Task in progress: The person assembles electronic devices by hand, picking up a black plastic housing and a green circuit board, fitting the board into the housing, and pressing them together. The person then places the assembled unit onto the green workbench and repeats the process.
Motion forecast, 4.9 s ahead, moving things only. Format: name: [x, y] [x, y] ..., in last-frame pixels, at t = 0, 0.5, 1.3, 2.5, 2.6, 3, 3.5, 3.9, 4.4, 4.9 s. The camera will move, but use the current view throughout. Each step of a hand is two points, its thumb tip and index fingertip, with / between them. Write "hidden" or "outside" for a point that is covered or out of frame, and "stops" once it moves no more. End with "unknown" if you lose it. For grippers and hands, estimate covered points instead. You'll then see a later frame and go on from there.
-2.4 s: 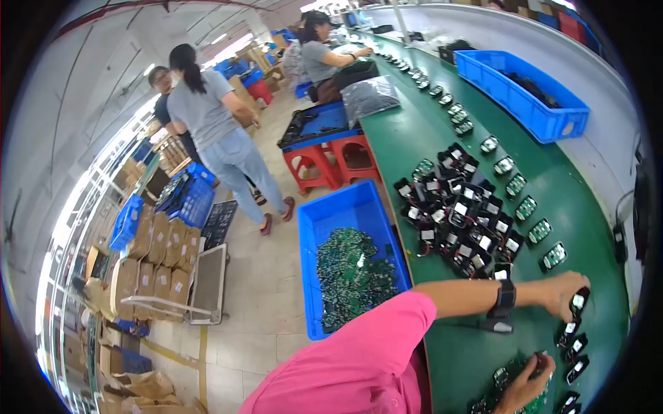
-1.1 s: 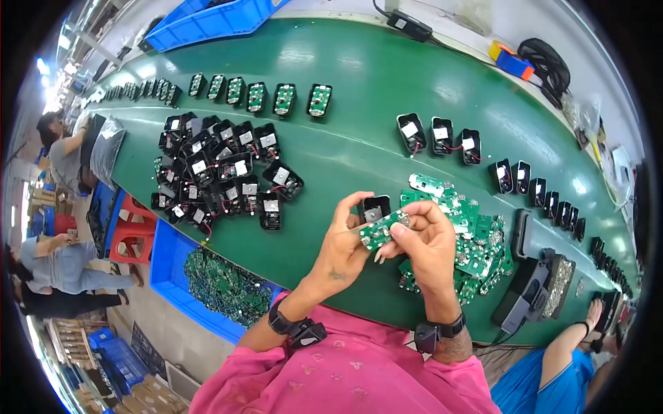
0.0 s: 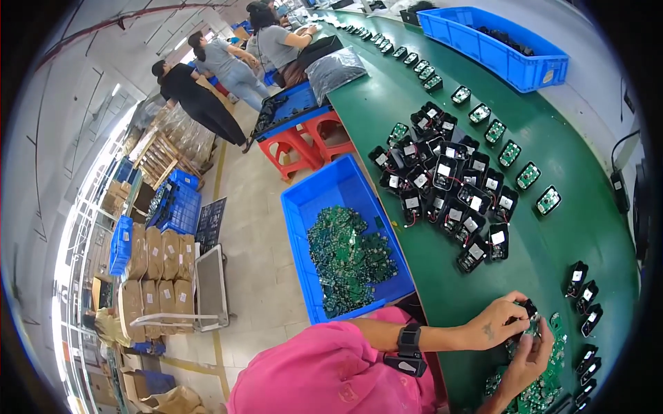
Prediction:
black plastic housing: [525, 312] [514, 329] [525, 311] [527, 320] [524, 321] [522, 323] [523, 328] [520, 331] [522, 326] [530, 333]
green circuit board: [532, 325] [530, 325] [518, 317] [517, 330] [513, 331] [511, 336] [512, 341] [510, 338] [508, 335] [523, 339]
left hand: [526, 327]/[519, 330] [511, 337]/[504, 342] [513, 335]/[535, 297] [518, 329]/[533, 300] [514, 331]/[531, 302] [506, 334]/[531, 312] [501, 336]/[535, 327] [497, 340]/[531, 331] [502, 336]/[533, 322] [516, 344]/[546, 318]
right hand: [532, 337]/[544, 322] [536, 336]/[538, 328] [518, 340]/[524, 326] [517, 343]/[518, 344] [518, 343]/[519, 345] [508, 347]/[508, 349] [504, 349]/[504, 351] [500, 352]/[501, 353] [503, 346]/[503, 347] [528, 346]/[522, 352]

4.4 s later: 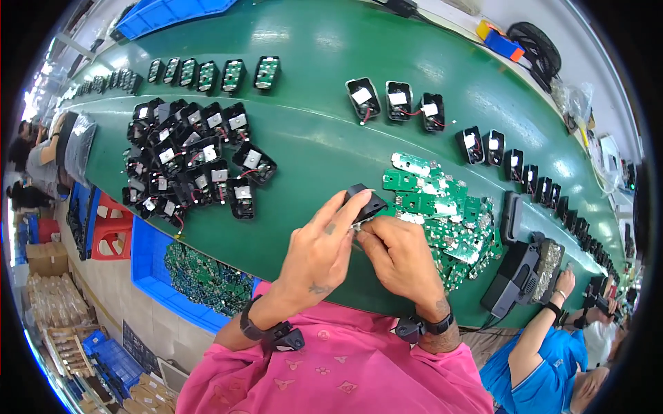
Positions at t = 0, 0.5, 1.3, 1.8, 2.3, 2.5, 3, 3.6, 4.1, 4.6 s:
black plastic housing: [365, 203] [372, 208] [393, 217] [381, 208] [379, 212] [380, 213] [379, 207] [277, 79] [294, 74] [294, 74]
green circuit board: [360, 223] [378, 214] [397, 219] [384, 211] [379, 213] [380, 214] [379, 208] [278, 77] [294, 73] [294, 73]
left hand: [349, 234]/[367, 194] [371, 228]/[378, 178] [383, 220]/[398, 189] [372, 223]/[378, 185] [373, 204]/[375, 186] [374, 204]/[375, 186] [370, 208]/[367, 189] [284, 84]/[283, 68] [289, 76]/[289, 48] [361, 120]/[360, 88]
right hand: [364, 238]/[367, 237] [396, 209]/[398, 218] [409, 212]/[412, 231] [395, 213]/[399, 225] [389, 211]/[391, 178] [389, 209]/[392, 179] [385, 212]/[384, 181] [381, 248]/[400, 195] [503, 245]/[506, 232] [423, 179]/[430, 170]

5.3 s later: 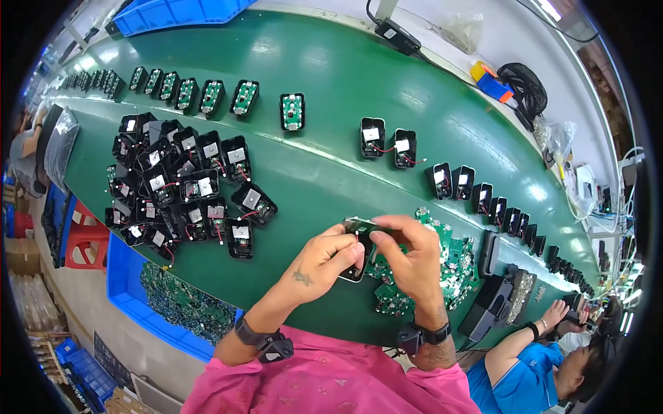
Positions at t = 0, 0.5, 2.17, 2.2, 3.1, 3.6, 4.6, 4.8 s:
black plastic housing: [354, 259] [335, 231] [329, 236] [329, 236] [337, 235] [342, 238] [336, 235] [337, 223]
green circuit board: [363, 226] [316, 228] [335, 252] [334, 252] [334, 257] [338, 260] [336, 235] [337, 222]
left hand: [359, 250]/[355, 266] [324, 246]/[327, 235] [330, 259]/[329, 220] [330, 260]/[329, 221] [334, 265]/[338, 222] [323, 256]/[339, 222] [327, 233]/[328, 214] [330, 217]/[333, 198]
right hand: [377, 237]/[378, 225] [353, 248]/[349, 236] [345, 262]/[350, 264] [345, 263]/[350, 264] [344, 261]/[350, 262] [349, 259]/[356, 267] [339, 236]/[341, 208] [339, 222]/[344, 193]

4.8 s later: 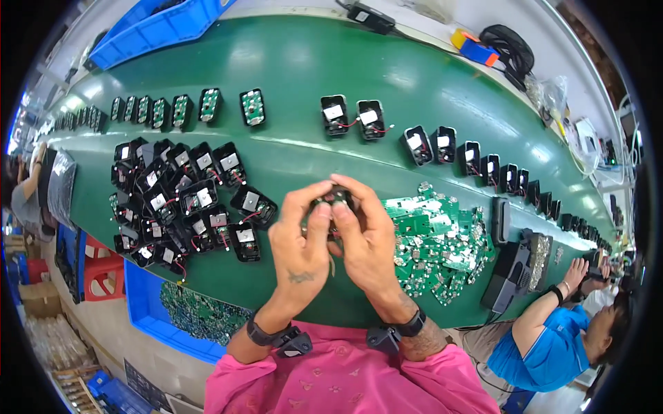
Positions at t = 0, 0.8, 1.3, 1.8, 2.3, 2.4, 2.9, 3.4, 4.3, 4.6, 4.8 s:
black plastic housing: [334, 207] [291, 107] stops
green circuit board: [334, 206] [291, 106] stops
black plastic housing: [335, 116] [328, 116] [374, 213] [366, 207] [381, 211] [379, 210] [377, 213] [376, 213] [385, 232] [377, 227] [379, 210]
green circuit board: hidden [402, 192] [410, 214] [385, 214] [376, 224] [376, 225] [376, 232] [385, 224] [388, 243] [377, 239] [392, 224]
left hand: [323, 202]/[324, 183] [325, 137]/[328, 87] [376, 236]/[374, 204] [375, 231]/[381, 220] [387, 241]/[367, 190] [386, 245]/[365, 193] [380, 237]/[369, 194] [381, 237]/[364, 195] [374, 252]/[397, 220] [374, 244]/[385, 209] [387, 236]/[377, 193]
right hand: [335, 206]/[335, 177] [412, 200]/[413, 187] [426, 214]/[427, 179] [403, 224]/[401, 195] [386, 238]/[388, 209] [388, 240]/[389, 211] [391, 237]/[389, 218] [399, 232]/[402, 229] [391, 256]/[400, 257] [385, 247]/[392, 248] [407, 224]/[408, 229]

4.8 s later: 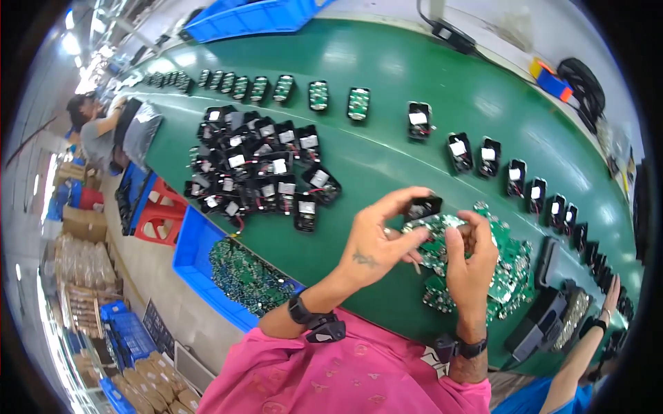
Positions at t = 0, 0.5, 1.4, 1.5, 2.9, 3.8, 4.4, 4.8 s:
black plastic housing: [423, 209] [423, 237] [427, 234] [427, 234] [368, 100] stops
green circuit board: [433, 227] [440, 240] [425, 235] [425, 235] [369, 99] stops
black plastic housing: [418, 120] [418, 120] [418, 120] [418, 120] [410, 117] [400, 231] [429, 226] [446, 215]
green circuit board: hidden hidden hidden hidden hidden [436, 240] [429, 231] [429, 228]
black plastic housing: [306, 213] [306, 213] [306, 213] [306, 213] [306, 213] [306, 213] [306, 213] [314, 241]
left hand: [425, 237]/[425, 195] [423, 259]/[441, 214] [422, 232]/[427, 212] [422, 231]/[426, 212] [409, 142]/[404, 98] [406, 241]/[409, 238] [424, 258]/[427, 201] [427, 247]/[439, 193]
right hand: [448, 232]/[449, 238] [456, 234]/[453, 247] [431, 234]/[436, 224] [431, 235]/[437, 218] [446, 235]/[452, 200] [444, 242]/[443, 230] [438, 238]/[445, 223] [442, 234]/[453, 220]

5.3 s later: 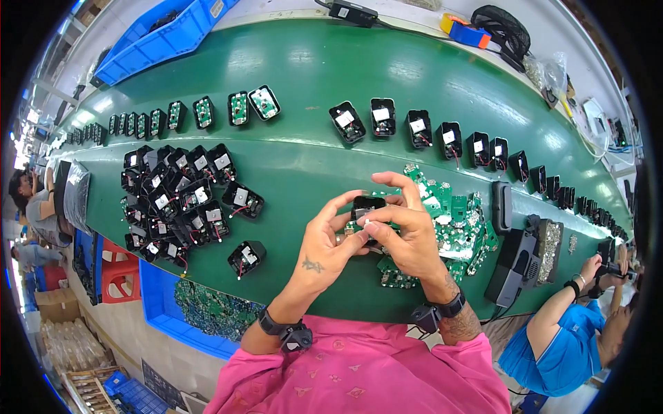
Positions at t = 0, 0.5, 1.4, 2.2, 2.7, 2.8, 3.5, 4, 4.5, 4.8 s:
black plastic housing: [368, 210] [353, 204] [363, 215] [365, 204] [379, 215] [379, 217] [377, 221] [375, 224] [369, 221] [372, 210]
green circuit board: [363, 227] [355, 223] [362, 232] [380, 215] [398, 218] [398, 222] [406, 213] [374, 225] [368, 220] [371, 209]
left hand: [369, 230]/[359, 194] [359, 230]/[336, 189] [356, 239]/[355, 196] [372, 226]/[367, 177] [381, 226]/[380, 189] [381, 228]/[386, 193] [386, 226]/[385, 187] [364, 223]/[360, 198] [361, 216]/[362, 198] [361, 202]/[359, 181]
right hand: [368, 228]/[365, 222] [377, 227]/[381, 224] [374, 242]/[380, 241] [399, 202]/[404, 204] [399, 201]/[401, 204] [405, 202]/[408, 209] [410, 212]/[414, 224] [381, 221]/[381, 200] [376, 222]/[371, 193] [374, 205]/[369, 178]

